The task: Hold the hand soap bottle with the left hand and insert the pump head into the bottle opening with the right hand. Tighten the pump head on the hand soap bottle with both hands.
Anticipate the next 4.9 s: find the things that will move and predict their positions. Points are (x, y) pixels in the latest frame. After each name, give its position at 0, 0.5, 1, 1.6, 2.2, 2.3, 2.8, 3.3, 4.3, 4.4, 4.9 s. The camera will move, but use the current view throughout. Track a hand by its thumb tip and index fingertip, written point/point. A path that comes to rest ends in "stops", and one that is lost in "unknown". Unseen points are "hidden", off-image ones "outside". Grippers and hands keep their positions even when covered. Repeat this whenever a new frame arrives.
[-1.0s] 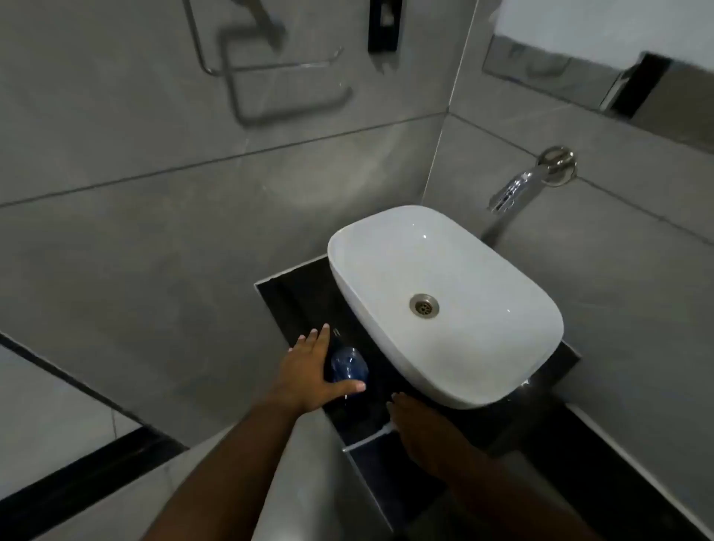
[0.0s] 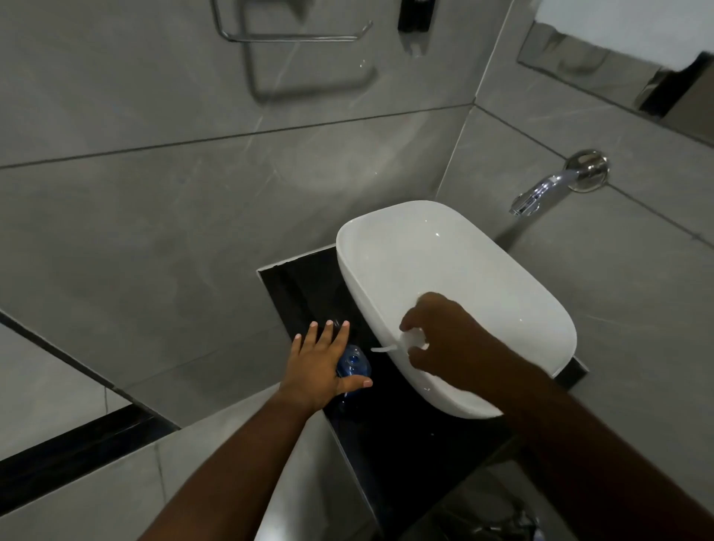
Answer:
white soap pump head: (411, 341) (360, 348) (356, 355) (355, 355) (356, 355) (356, 353) (357, 355) (355, 356) (349, 362) (350, 359) (356, 354)
right hand: (407, 348)/(400, 324) (352, 356)/(349, 331) (348, 357)/(354, 355) (350, 366)/(348, 350) (351, 361)/(353, 348) (351, 361)/(361, 350) (351, 362)/(357, 346) (351, 365)/(350, 340) stops

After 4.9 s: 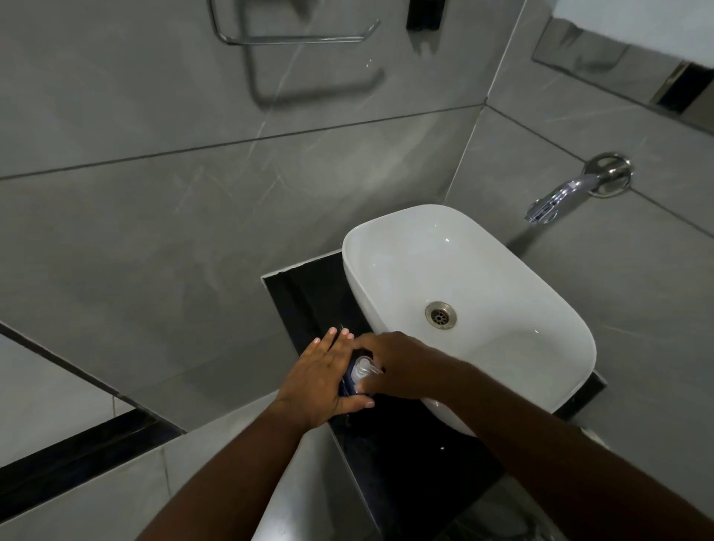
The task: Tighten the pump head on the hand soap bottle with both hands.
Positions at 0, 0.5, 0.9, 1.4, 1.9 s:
left hand: (374, 397)/(353, 332) (374, 398)/(352, 333) (374, 398)/(353, 334) (375, 399)/(351, 333) (371, 404)/(343, 344)

